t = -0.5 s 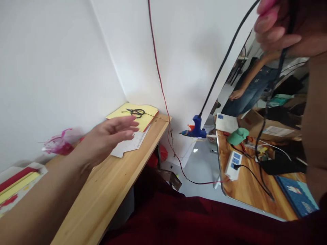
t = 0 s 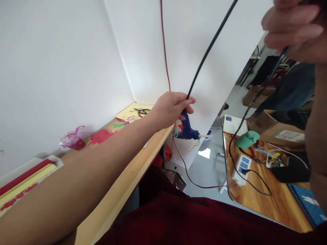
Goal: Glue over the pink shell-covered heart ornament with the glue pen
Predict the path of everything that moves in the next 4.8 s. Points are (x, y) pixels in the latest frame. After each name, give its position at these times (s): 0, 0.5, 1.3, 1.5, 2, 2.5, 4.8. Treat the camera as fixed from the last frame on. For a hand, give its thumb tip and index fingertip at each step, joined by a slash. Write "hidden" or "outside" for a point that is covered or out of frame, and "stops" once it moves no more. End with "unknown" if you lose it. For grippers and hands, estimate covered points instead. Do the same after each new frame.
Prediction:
blue hot glue gun: (188, 129) (188, 109) (188, 109) (191, 105) (183, 118) (182, 95) hidden
thin yellow rubber band: (196, 144) (202, 119) (206, 124) (206, 125) (226, 122) (185, 133) (201, 111)
left hand: (193, 103)/(196, 105) (185, 76)/(191, 82) (173, 84)/(180, 87) (164, 79)/(170, 83) (172, 94)/(177, 98) (147, 96)/(151, 90) unknown

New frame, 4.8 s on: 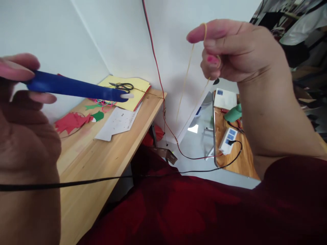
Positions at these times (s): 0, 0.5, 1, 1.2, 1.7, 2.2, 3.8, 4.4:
blue hot glue gun: hidden hidden (102, 120) (104, 119) (115, 119) (116, 120) (118, 123) (118, 123)
right hand: (200, 47)/(190, 41) (169, 120)/(166, 120) (175, 138)/(175, 140) (179, 145)/(179, 147) (164, 137)/(167, 141) (162, 141)/(165, 146) (145, 178)/(144, 178) outside

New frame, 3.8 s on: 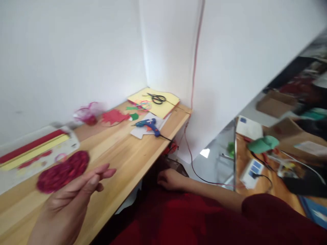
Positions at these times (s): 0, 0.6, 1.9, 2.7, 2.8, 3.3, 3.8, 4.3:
right hand: (159, 184)/(157, 184) (100, 212)/(102, 217) outside outside outside outside outside outside

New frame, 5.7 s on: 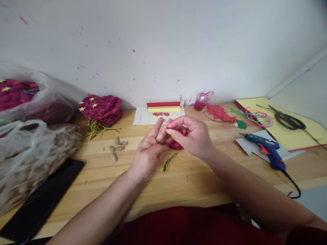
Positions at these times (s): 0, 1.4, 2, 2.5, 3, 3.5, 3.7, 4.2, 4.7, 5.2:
left hand: (169, 150)/(165, 117) (168, 150)/(166, 117) (166, 148)/(167, 119) (166, 148)/(164, 117) (167, 148)/(165, 117) (167, 147)/(162, 115) (167, 149)/(163, 116) (159, 131)/(154, 108) (133, 117)/(148, 104) (151, 123)/(150, 109)
right hand: (168, 129)/(170, 130) (173, 129)/(171, 133) (173, 130)/(173, 134) (174, 127)/(173, 129) (172, 128)/(170, 132) (172, 128)/(169, 131) (171, 128)/(168, 132) (181, 124)/(181, 135) (166, 129)/(165, 132) (191, 111)/(189, 125)

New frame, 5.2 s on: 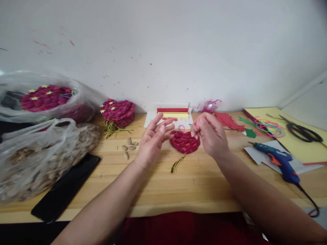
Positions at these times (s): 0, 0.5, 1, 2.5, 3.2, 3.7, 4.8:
pink shell-covered heart ornament: (184, 142) (184, 142) (184, 142) (184, 142) (184, 142) (184, 138) (183, 123)
left hand: (165, 126)/(163, 114) (176, 137)/(164, 110) (179, 143)/(181, 133) (51, 83)/(41, 76) (170, 140)/(163, 131) (173, 136)/(169, 129) (187, 144)/(181, 137)
right hand: (201, 117)/(198, 130) (176, 137)/(174, 135) (170, 139)/(175, 145) (209, 118)/(204, 120) (201, 124)/(199, 130) (200, 122)/(195, 127) (228, 109)/(205, 118)

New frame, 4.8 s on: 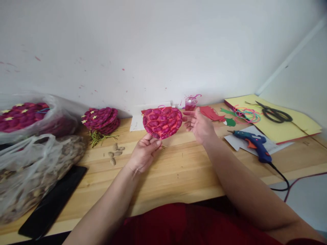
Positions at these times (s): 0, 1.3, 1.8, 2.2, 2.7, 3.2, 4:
pink shell-covered heart ornament: (162, 122) (150, 116) (160, 127) (160, 126) (155, 125) (139, 129) outside
left hand: (164, 142)/(159, 136) (155, 136)/(149, 134) (164, 142)/(161, 138) (161, 142)/(159, 137) (157, 139)/(155, 135) (134, 147)/(134, 144) (13, 166)/(3, 166)
right hand: (199, 103)/(183, 114) (185, 114)/(185, 110) unknown

